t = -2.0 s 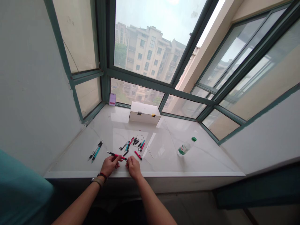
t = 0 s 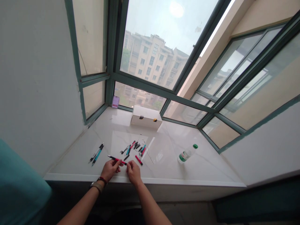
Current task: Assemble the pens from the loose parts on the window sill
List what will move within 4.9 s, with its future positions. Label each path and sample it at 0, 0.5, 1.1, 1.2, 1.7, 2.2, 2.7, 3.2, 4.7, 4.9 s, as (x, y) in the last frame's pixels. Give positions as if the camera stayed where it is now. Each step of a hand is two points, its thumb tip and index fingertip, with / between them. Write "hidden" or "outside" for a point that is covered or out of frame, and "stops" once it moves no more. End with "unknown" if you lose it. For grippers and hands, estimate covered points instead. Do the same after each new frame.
red pen with black grip: (118, 160) (117, 160) (116, 161) (117, 162) (125, 162) (108, 155) (106, 150) (106, 150) (107, 152) (107, 152)
left hand: (122, 160)/(123, 164) (122, 160)/(122, 164) (122, 161)/(121, 167) (121, 161)/(121, 167) (124, 162)/(121, 169) (105, 157)/(101, 158) (103, 152)/(99, 153) (104, 151)/(100, 153) (95, 163)/(97, 162) (94, 165)/(96, 162)
right hand: (129, 164)/(127, 166) (128, 164)/(127, 168) (156, 162)/(157, 161) (158, 162)/(161, 160) stops

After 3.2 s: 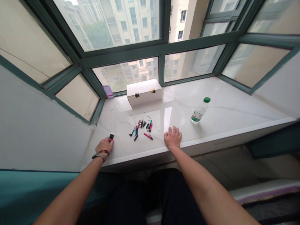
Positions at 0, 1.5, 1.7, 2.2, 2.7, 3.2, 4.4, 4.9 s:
red pen barrel: (148, 136) (148, 136) (148, 136) (148, 136) (148, 136) (148, 136) (148, 138) (137, 141)
left hand: (113, 140)/(111, 143) (111, 151)/(112, 150) (110, 152)/(111, 150) (112, 151)/(115, 145) (132, 139)/(131, 137) (135, 140)/(133, 139) (149, 141)/(151, 141) (139, 142)/(140, 139)

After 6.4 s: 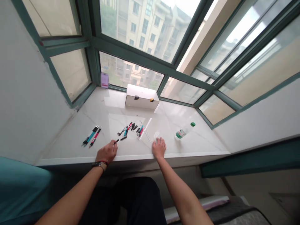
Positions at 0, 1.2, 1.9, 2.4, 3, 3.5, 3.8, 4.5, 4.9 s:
right hand: (156, 142)/(157, 138) (141, 141)/(139, 141) (141, 141)/(138, 139) (123, 143)/(121, 142) (118, 144)/(116, 145) (132, 140)/(133, 140) (142, 142)/(142, 140) (141, 124)/(141, 124) (140, 123)/(140, 123)

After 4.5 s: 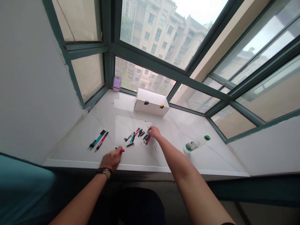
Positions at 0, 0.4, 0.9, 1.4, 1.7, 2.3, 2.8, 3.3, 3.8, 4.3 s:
right hand: (149, 131)/(149, 131) (147, 130)/(148, 130) (129, 151)/(128, 152) (126, 151)/(126, 151) (131, 153)/(131, 151) (136, 157)/(137, 148) (140, 152)/(138, 147) (134, 152)/(134, 148) (130, 153)/(130, 152) (123, 153)/(123, 153)

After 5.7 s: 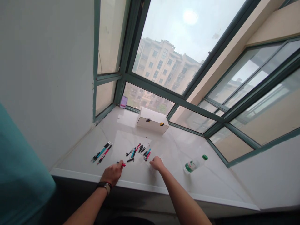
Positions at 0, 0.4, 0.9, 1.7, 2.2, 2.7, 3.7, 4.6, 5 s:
thin ink refill: (149, 162) (136, 162) (132, 164) (128, 166) stops
right hand: (152, 163)/(153, 163) (138, 160)/(138, 161) (132, 165)/(132, 165) (143, 163)/(143, 161) (144, 155)/(143, 154) (135, 160)/(136, 160) (135, 170)/(134, 167) stops

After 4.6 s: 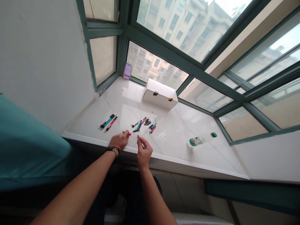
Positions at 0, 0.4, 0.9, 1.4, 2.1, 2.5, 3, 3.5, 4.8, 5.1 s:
black pen grip section: (136, 131) (136, 131) (136, 131) (136, 130) (144, 134) (139, 139) (139, 139) (136, 138) (133, 137) (133, 137)
right hand: (140, 140)/(139, 136) (139, 141)/(138, 137) (136, 139)/(135, 135) (139, 133)/(138, 130) (142, 135)/(140, 133) (139, 140)/(137, 140) (139, 140)/(137, 139) (135, 139)/(133, 138) stops

